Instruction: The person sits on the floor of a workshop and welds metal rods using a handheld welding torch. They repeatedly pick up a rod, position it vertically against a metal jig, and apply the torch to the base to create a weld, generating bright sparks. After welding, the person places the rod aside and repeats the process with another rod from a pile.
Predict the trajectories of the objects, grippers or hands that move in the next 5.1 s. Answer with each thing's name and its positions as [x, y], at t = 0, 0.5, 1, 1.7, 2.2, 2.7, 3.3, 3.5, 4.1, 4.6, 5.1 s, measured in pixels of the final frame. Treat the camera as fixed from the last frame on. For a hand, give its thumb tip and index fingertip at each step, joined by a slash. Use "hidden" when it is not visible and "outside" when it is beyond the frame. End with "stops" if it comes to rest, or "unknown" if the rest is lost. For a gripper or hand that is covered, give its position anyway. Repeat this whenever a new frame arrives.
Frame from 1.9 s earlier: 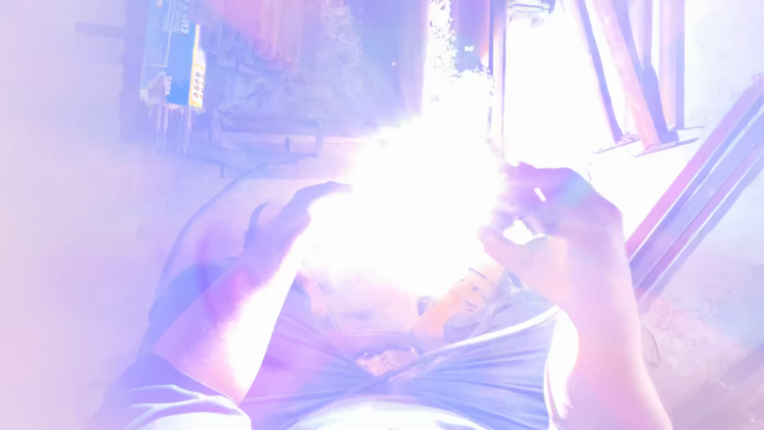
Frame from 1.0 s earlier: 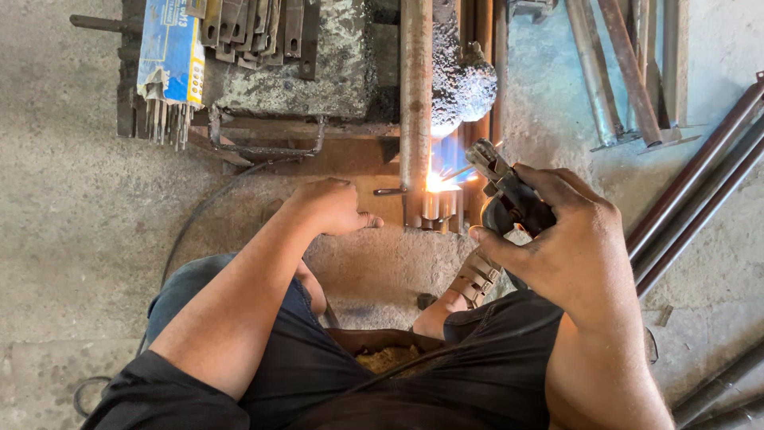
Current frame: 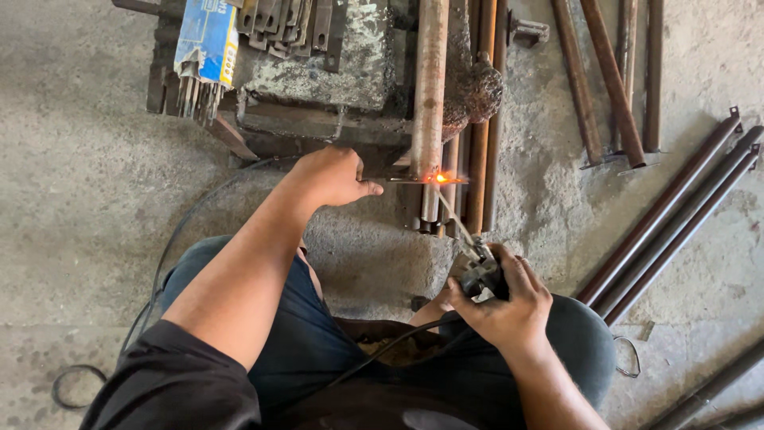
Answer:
black welding electrode holder: [482, 274] [480, 273] [482, 273] [490, 272] [483, 269] [491, 268] [485, 264] [485, 257] [643, 334] [596, 372] [583, 373]
rusty steel pipe with end plate: [430, 90] [430, 90] [430, 90] [430, 90] [430, 90] [430, 90] [430, 90] [430, 90] [430, 90] [449, 12] [433, 59]
left hand: [379, 195]/[349, 187] [377, 194]/[340, 192] [378, 196]/[345, 189] [377, 196]/[343, 195] [379, 196]/[348, 187] [377, 194]/[344, 193] [378, 194]/[349, 186] [369, 191]/[345, 185] [406, 114]/[383, 112] [443, 77]/[418, 37] [434, 171]/[414, 165]
right hand: [456, 279]/[494, 242] [452, 279]/[486, 244] [453, 279]/[489, 241] [461, 275]/[496, 241] [457, 273]/[489, 240] [462, 270]/[498, 235] [459, 270]/[490, 236] [464, 263]/[493, 233] [698, 342]/[662, 322] [625, 369]/[606, 370] [661, 357]/[652, 362]

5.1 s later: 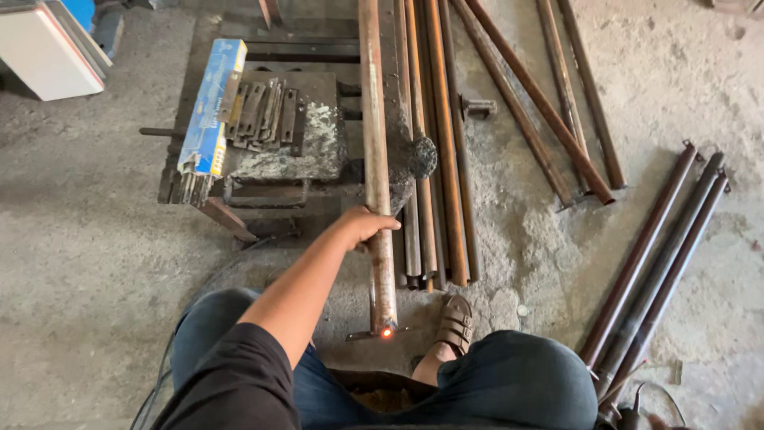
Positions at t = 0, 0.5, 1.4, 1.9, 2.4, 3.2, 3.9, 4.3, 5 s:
rusty steel pipe with end plate: [375, 143] [379, 119] [502, 84] stops
rusty steel pipe: [406, 131] [406, 131] [406, 131] [406, 131] [406, 131] [425, 122] [443, 93] [437, 81] [426, 93]
left hand: [396, 228]/[383, 227] [394, 232]/[378, 216] [528, 177]/[517, 176] [389, 282]/[379, 274] [394, 288]/[382, 280] [413, 274]/[392, 264] [446, 244]/[431, 244] [452, 160]/[451, 169] [386, 260]/[373, 250]
right hand: [671, 390]/[669, 399] [543, 367]/[550, 372] [507, 378]/[514, 384] [507, 372]/[514, 372] [459, 329]/[464, 325] [430, 357]/[427, 357] [425, 348]/[429, 330] [424, 345]/[428, 320] [410, 356]/[417, 327]

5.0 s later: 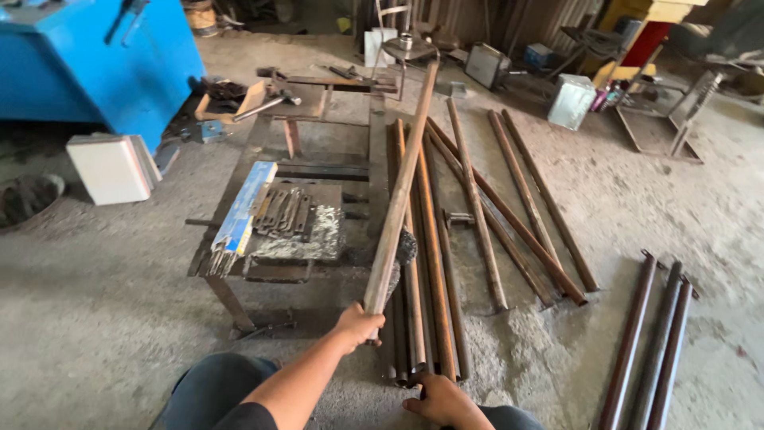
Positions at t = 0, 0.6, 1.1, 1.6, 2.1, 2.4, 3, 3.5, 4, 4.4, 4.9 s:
black welding electrode holder: hidden hidden hidden hidden outside outside outside [530, 303] [512, 302] [514, 311] [512, 317]
rusty steel pipe: [403, 189] [356, 183] [350, 170] [350, 188] [343, 193] [342, 206] [336, 205] [335, 204] [330, 185] stops
left hand: [385, 320]/[375, 315] [401, 322]/[394, 317] [378, 300]/[369, 296] [378, 287]/[374, 287] [376, 273]/[377, 276] [377, 272]/[377, 274] [372, 264]/[372, 268] [376, 262]/[375, 273] [360, 264]/[355, 271] [291, 229]/[285, 227] [271, 226]/[256, 219]
right hand: [407, 405]/[413, 383] [404, 413]/[411, 390] [412, 416]/[420, 395] [430, 397]/[434, 373] outside outside outside [500, 272]/[504, 274] [477, 274]/[483, 273] [473, 281]/[481, 279] [469, 284]/[476, 282]

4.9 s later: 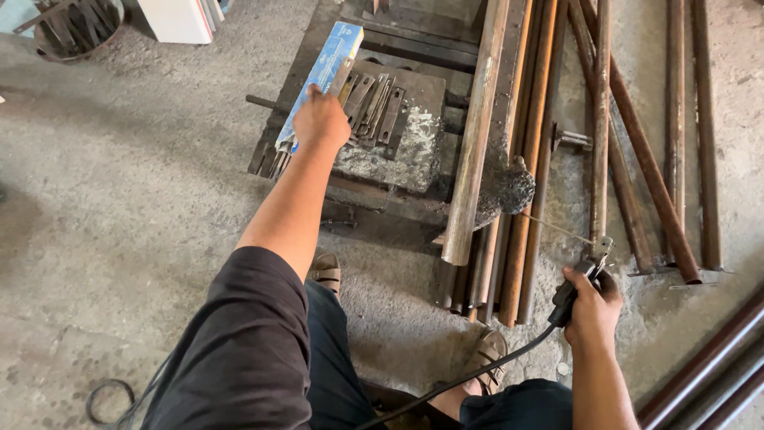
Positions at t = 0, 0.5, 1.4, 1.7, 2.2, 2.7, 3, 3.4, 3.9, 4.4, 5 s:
black welding electrode holder: [577, 287] [577, 284] [564, 287] [569, 279] [575, 288] [570, 292] [567, 291] [558, 291] [523, 297] [511, 299] [500, 298]
flat metal plate with holes: [339, 79] [338, 79] [388, 147] [398, 196] [454, 254] [458, 251] [453, 250] [459, 246] stops
left hand: [341, 119]/[325, 104] [338, 123]/[336, 102] [367, 156]/[373, 156] [370, 188]/[369, 191] [416, 247]/[417, 247] [431, 248]/[427, 246] stops
right hand: [570, 269]/[578, 268] [567, 271]/[577, 267] [556, 270]/[567, 265] [558, 267]/[570, 263] [565, 271]/[581, 268] [551, 277]/[574, 273] [550, 277]/[572, 276] [533, 282]/[563, 271] [494, 305]/[538, 275] [485, 310]/[529, 279] [478, 305]/[513, 278]

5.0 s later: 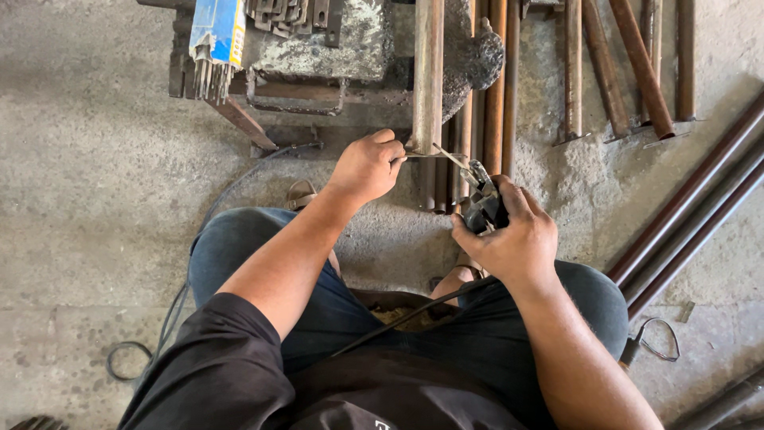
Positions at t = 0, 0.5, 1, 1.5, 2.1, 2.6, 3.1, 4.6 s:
black welding electrode holder: [483, 203] [482, 203] [495, 206] [484, 209] [482, 203] [497, 198] [534, 188] [482, 160]
left hand: [401, 160]/[398, 159] [402, 161]/[398, 160] [402, 160]/[397, 160] [396, 160]/[396, 159] [401, 157]/[394, 159] [400, 162]/[394, 161] [403, 161]/[397, 159] [401, 168]/[380, 161]
right hand: [461, 215]/[496, 179] [461, 215]/[498, 181] [463, 217]/[502, 179] [464, 221]/[481, 176] [457, 219]/[483, 181] [467, 207]/[506, 171] [504, 191]/[538, 169] [458, 191]/[497, 151]

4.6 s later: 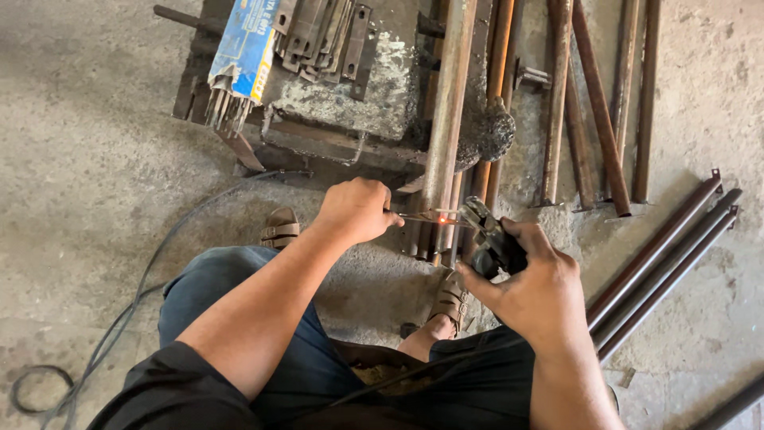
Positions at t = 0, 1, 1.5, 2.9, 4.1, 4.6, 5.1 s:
black welding electrode holder: [493, 242] [473, 244] [482, 243] [495, 241] [508, 248] stops
left hand: [402, 225]/[380, 213] [394, 222]/[378, 206] [393, 221]/[375, 213] [399, 231]/[376, 216] [393, 172]/[364, 184] stops
right hand: [466, 269]/[508, 236] [447, 272]/[483, 235] [453, 272]/[489, 237] [465, 264]/[500, 230] [479, 268]/[516, 242] [480, 265]/[515, 233] [479, 271]/[514, 243]

